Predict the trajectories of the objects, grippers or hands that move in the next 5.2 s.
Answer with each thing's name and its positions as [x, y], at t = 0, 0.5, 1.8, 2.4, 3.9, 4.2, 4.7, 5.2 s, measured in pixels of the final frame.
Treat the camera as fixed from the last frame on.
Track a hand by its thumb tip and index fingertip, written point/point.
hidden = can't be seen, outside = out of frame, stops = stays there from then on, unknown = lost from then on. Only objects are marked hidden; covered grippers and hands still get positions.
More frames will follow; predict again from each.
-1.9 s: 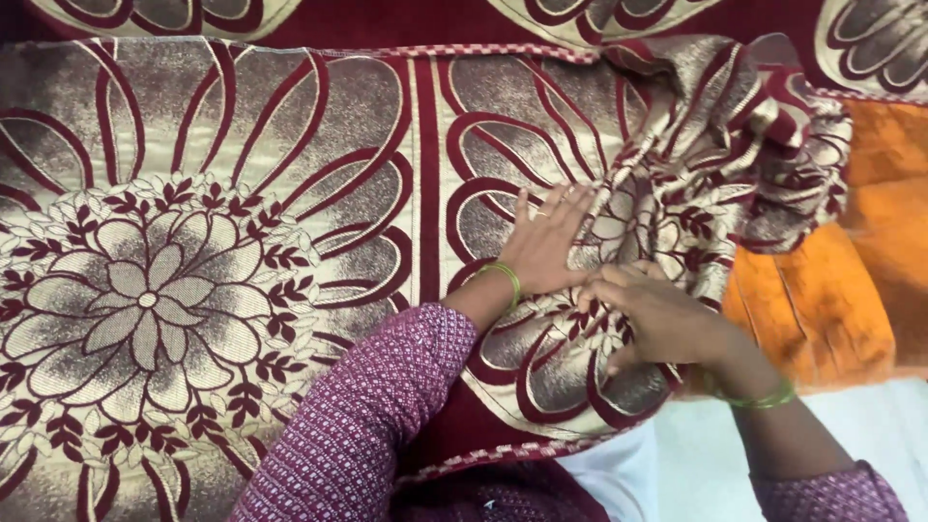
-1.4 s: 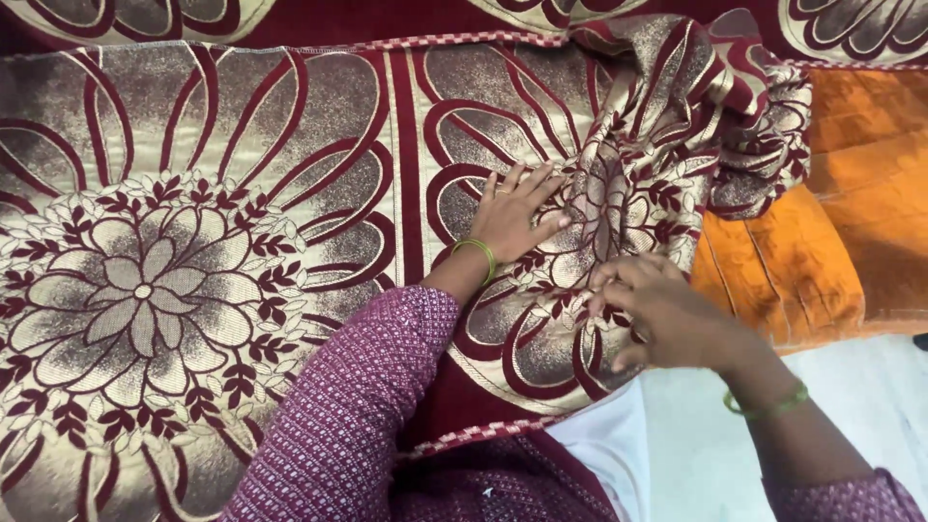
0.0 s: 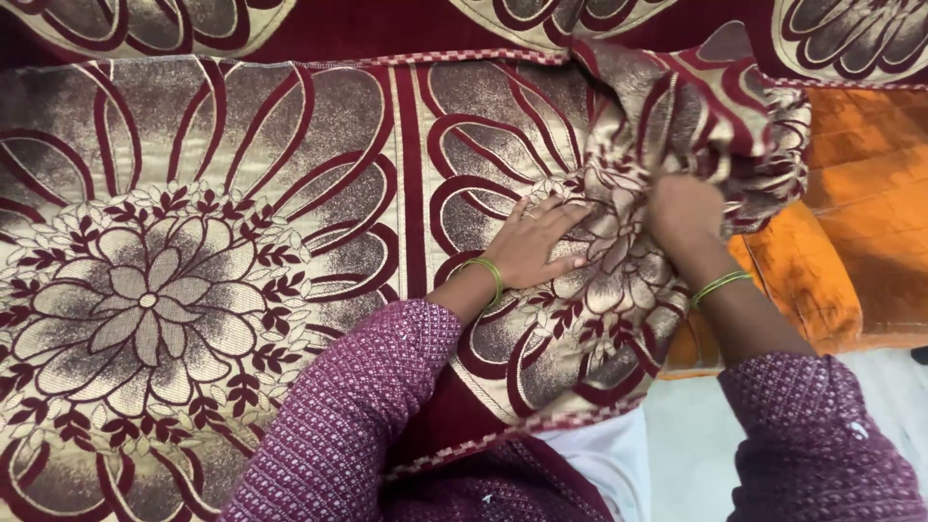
maroon and gold floral sofa cover: [616, 232] [617, 227] [586, 220] [626, 241] [629, 241] [629, 242] [620, 251] [613, 250]
left hand: [583, 256]/[588, 209] [578, 262]/[596, 218] [558, 231]/[527, 169] [587, 304]/[599, 236] [658, 351]/[661, 264] [637, 397]/[674, 316] [465, 415]/[481, 302] [207, 364]/[137, 303]
right hand: [662, 198]/[660, 179] [647, 180]/[666, 147] [580, 110]/[601, 81] [627, 263]/[639, 220] [821, 280]/[853, 267] [674, 251]/[719, 215] [562, 286]/[593, 222] [388, 362]/[385, 286]

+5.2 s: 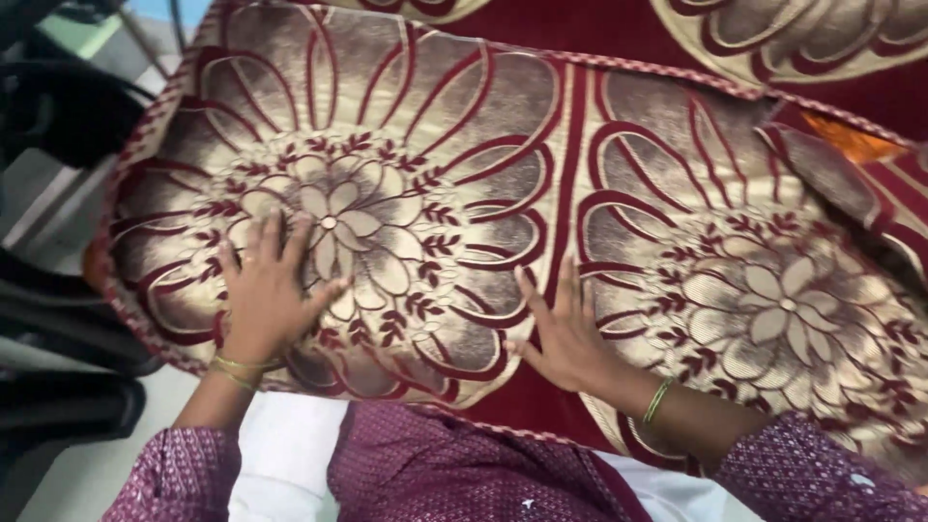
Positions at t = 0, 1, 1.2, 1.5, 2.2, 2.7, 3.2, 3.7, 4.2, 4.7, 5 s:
maroon and gold floral sofa cover: [786, 304] [785, 304] [791, 307] [788, 306] [780, 304] [782, 310] [776, 315] [777, 317] [779, 311] [777, 306] [767, 306]
left hand: [355, 290]/[317, 219] [123, 163]/[88, 150] [120, 176]/[80, 170] [193, 178]/[149, 124] [701, 306]/[701, 260] [768, 292]/[746, 224] [767, 288]/[745, 224] [762, 292]/[743, 228] [773, 310]/[766, 248] [762, 300]/[750, 243] [733, 298]/[731, 237]
right hand: [502, 341]/[518, 270] [443, 269]/[450, 205] [472, 287]/[483, 223] [517, 336]/[534, 272] [693, 305]/[715, 253] [778, 206]/[807, 168] [777, 150]/[798, 123] [780, 124]/[813, 109] [785, 178]/[811, 148] [799, 239]/[819, 217] [773, 257]/[792, 228]

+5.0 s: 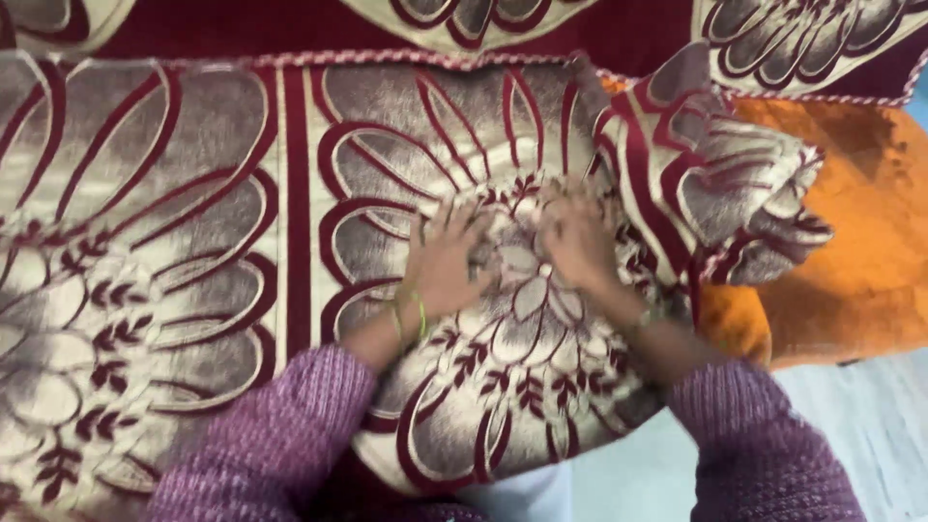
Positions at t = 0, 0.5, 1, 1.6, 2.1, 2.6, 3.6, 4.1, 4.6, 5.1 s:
maroon and gold floral sofa cover: [544, 270] [523, 259] [516, 271] [507, 268] [507, 266] [505, 286] [542, 274] [531, 267] [516, 265] [519, 269]
left hand: [505, 276]/[490, 214] [525, 298]/[506, 227] [496, 298]/[496, 236] [509, 318]/[514, 254] [503, 248]/[486, 208] [519, 255]/[508, 203] [616, 251]/[599, 205] [663, 223]/[634, 195] [601, 184]/[561, 174] [593, 201]/[580, 186]
right hand: [539, 219]/[550, 186] [532, 239]/[549, 189] [511, 240]/[518, 190] [512, 245]/[514, 199] [506, 249]/[510, 200] [514, 276]/[520, 218] [670, 238]/[665, 229] [725, 225]/[730, 218] [635, 170]/[629, 152] [599, 146]/[581, 134]

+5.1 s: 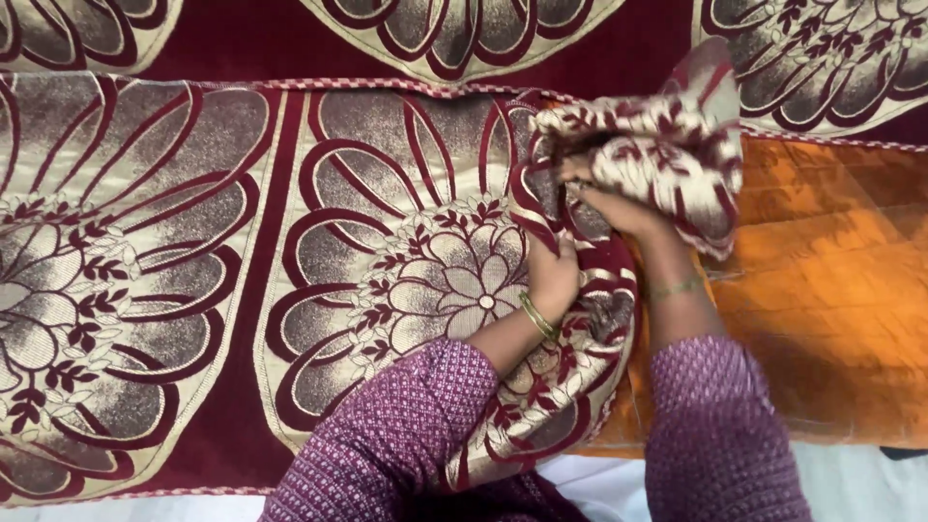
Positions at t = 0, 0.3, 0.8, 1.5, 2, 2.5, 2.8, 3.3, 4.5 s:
left hand: [568, 240]/[559, 224] [568, 237]/[547, 211] [589, 233]/[583, 223] [671, 321]/[647, 247] [670, 314]/[659, 250] [670, 314]/[659, 249] [670, 313]/[658, 246] [661, 314]/[665, 253] [660, 293]/[666, 251]
right hand: [576, 185]/[563, 172] [633, 203]/[657, 204] [632, 174]/[639, 169] [669, 196]/[676, 177] [650, 166]/[665, 149] [663, 140]/[678, 135] [661, 137]/[672, 137] [696, 126]/[716, 103] [663, 229]/[668, 216]

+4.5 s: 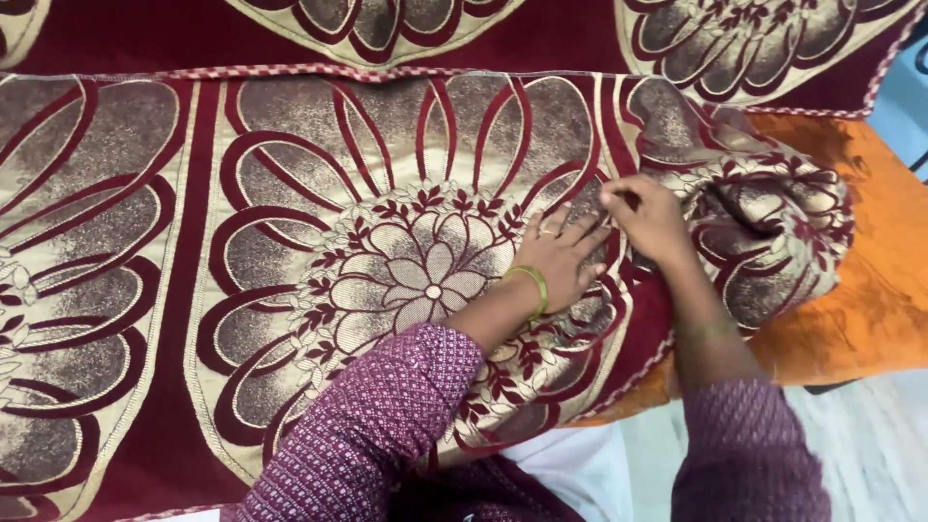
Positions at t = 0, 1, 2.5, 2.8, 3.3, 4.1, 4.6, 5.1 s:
maroon and gold floral sofa cover: [434, 291] [430, 289] [439, 285] [431, 286] [439, 298] [432, 311] [434, 308] [431, 300]
left hand: [604, 266]/[607, 225] [597, 339]/[626, 262] [574, 274]/[548, 195] [537, 225]/[508, 157] [533, 176]/[509, 110] [496, 115]/[465, 81] [374, 100]/[349, 86] [350, 99]/[328, 80]
right hand: [603, 203]/[607, 190] [635, 306]/[629, 300] [553, 316]/[584, 259] [544, 201]/[569, 167] [560, 118]/[566, 94] [536, 113]/[545, 96] [512, 117]/[515, 92] [511, 117]/[529, 87]

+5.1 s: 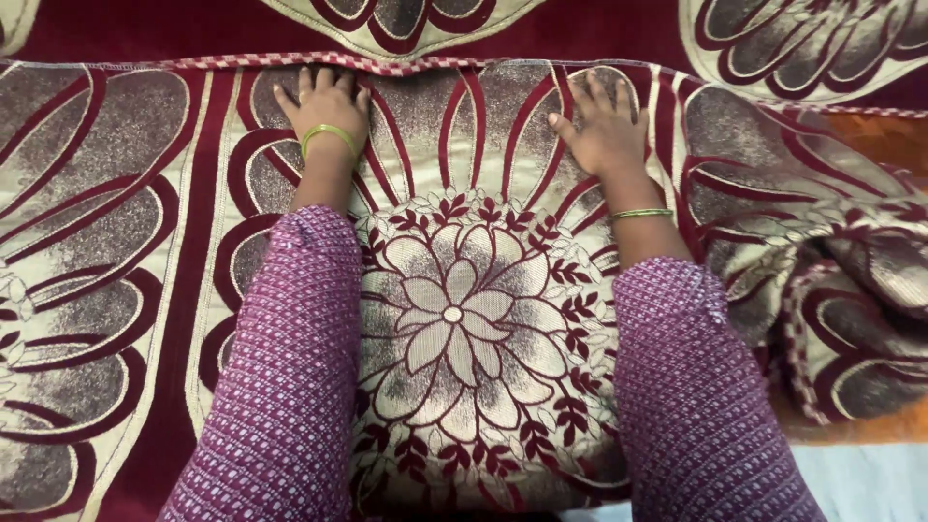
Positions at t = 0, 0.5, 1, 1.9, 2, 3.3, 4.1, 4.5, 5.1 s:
maroon and gold floral sofa cover: [452, 313] [450, 294] [454, 308] [457, 310] [451, 317] [453, 312] [451, 319] [453, 314] [447, 306]
left hand: [373, 91]/[350, 68] [594, 295]/[567, 204] [601, 340]/[594, 248] [591, 365]/[572, 258] [589, 364]/[576, 252] [384, 362]/[351, 278] [522, 492]/[512, 345] [604, 410]/[598, 283] [715, 374]/[708, 286]
right hand: [552, 116]/[574, 81] [598, 192]/[627, 154] [593, 264]/[610, 212] [504, 256]/[516, 251] [513, 257]/[521, 250] [494, 273]/[490, 219] [504, 386]/[505, 309] [583, 327]/[606, 262] [748, 275]/[720, 230]

